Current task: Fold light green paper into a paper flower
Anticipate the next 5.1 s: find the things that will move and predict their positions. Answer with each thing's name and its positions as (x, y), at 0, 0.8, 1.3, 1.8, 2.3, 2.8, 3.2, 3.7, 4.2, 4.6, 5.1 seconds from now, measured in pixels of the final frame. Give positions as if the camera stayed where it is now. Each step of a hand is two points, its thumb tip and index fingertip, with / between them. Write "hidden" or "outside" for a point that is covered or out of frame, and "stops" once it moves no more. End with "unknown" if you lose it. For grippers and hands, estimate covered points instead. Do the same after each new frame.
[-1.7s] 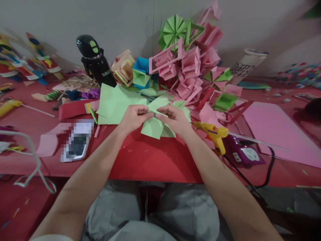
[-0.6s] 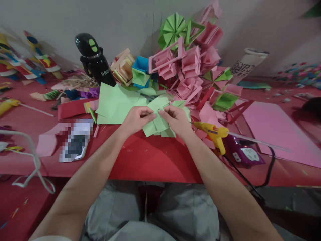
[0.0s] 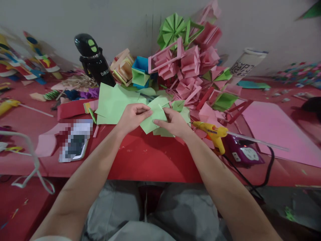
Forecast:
light green folded paper: (154, 118) (157, 112) (157, 116) (155, 117) (153, 119) (155, 116) stops
left hand: (155, 112)/(152, 114) (148, 111)/(150, 107) (154, 109)/(153, 108) (152, 111)/(154, 110) (151, 111)/(152, 113) (153, 114)/(152, 109) (151, 113)/(150, 109) (151, 112)/(149, 108) (152, 112)/(151, 108) (152, 110)/(153, 110) (90, 141)/(82, 132)
right hand: (153, 122)/(157, 117) (157, 118)/(160, 115) (156, 122)/(159, 118) (158, 111)/(158, 114) (154, 116)/(158, 119) (158, 113)/(158, 113) (158, 113)/(156, 111) (157, 113)/(155, 110) (157, 113)/(156, 113) stops

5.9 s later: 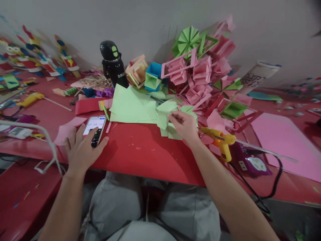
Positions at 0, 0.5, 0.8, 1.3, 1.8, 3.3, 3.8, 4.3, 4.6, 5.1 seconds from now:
right hand: (168, 116)/(168, 116) (168, 116)/(168, 116) (168, 116)/(168, 117) (168, 116)/(168, 116) (166, 117)/(167, 118) (166, 117)/(168, 123) (169, 113)/(169, 120) (170, 115)/(170, 121) (169, 114)/(169, 120) (172, 111)/(170, 119)

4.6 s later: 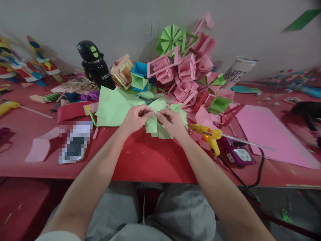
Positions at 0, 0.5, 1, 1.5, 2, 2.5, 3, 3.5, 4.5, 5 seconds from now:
light green folded paper: (153, 120) (154, 119) (155, 117) (155, 117) (154, 117) (154, 117) (155, 117) (154, 117) (156, 113) (151, 111)
left hand: (154, 114)/(153, 115) (154, 113)/(152, 115) (155, 111)/(151, 112) (154, 111)/(150, 113) (155, 111)/(150, 113) (155, 111)/(150, 113) (154, 111)/(150, 114) (155, 111)/(151, 114) (155, 113)/(151, 107) (154, 110)/(153, 104)

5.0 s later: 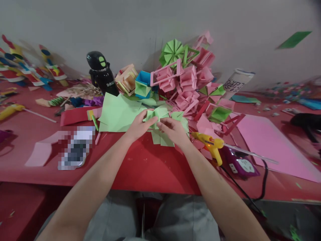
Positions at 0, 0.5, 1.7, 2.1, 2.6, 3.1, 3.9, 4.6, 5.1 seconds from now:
light green folded paper: (153, 118) (152, 118) (158, 121) (152, 121) (157, 126) (158, 125) stops
left hand: (157, 118)/(156, 112) (155, 120)/(155, 113) (153, 126)/(154, 121) (148, 119)/(148, 113) (155, 122)/(152, 117) (157, 118)/(155, 119) (158, 122)/(154, 115) (156, 120)/(154, 115) (155, 119)/(155, 115)
right hand: (157, 123)/(159, 127) (157, 123)/(158, 115) (164, 117)/(167, 112) (162, 123)/(159, 120) (164, 124)/(159, 123) (161, 121)/(162, 119) (162, 119)/(165, 118) stops

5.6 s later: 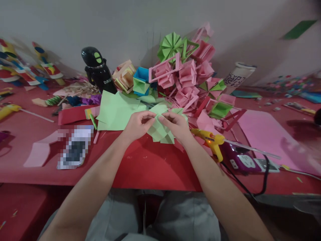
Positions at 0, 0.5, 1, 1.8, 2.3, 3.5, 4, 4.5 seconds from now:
light green folded paper: (158, 126) (158, 127) (154, 128) (152, 122) (158, 120) (157, 116) (156, 120) (158, 120)
left hand: (156, 120)/(157, 118) (155, 120)/(156, 119) (156, 118)/(152, 122) (146, 110)/(147, 111) (158, 122)/(153, 124) (152, 119)/(151, 111) (153, 115)/(153, 115) (154, 111)/(154, 115)
right hand: (159, 118)/(160, 119) (161, 116)/(164, 122) (156, 120)/(162, 126) (149, 140)/(147, 114) (162, 115)/(164, 122) (162, 117)/(163, 115) (159, 120)/(157, 121) (162, 124)/(157, 124)

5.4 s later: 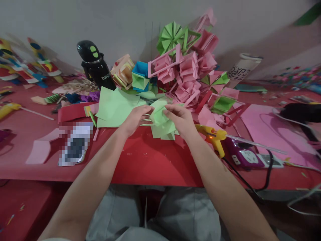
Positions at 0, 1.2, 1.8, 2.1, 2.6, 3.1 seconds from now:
left hand: (153, 108)/(155, 111) (156, 120)/(155, 120) (157, 117)/(154, 117) (160, 122)/(157, 119) (159, 121)/(159, 120) (158, 126)/(160, 119)
right hand: (163, 111)/(163, 108) (161, 116)/(160, 109) (161, 113)/(161, 113) (162, 115)/(160, 116) stops

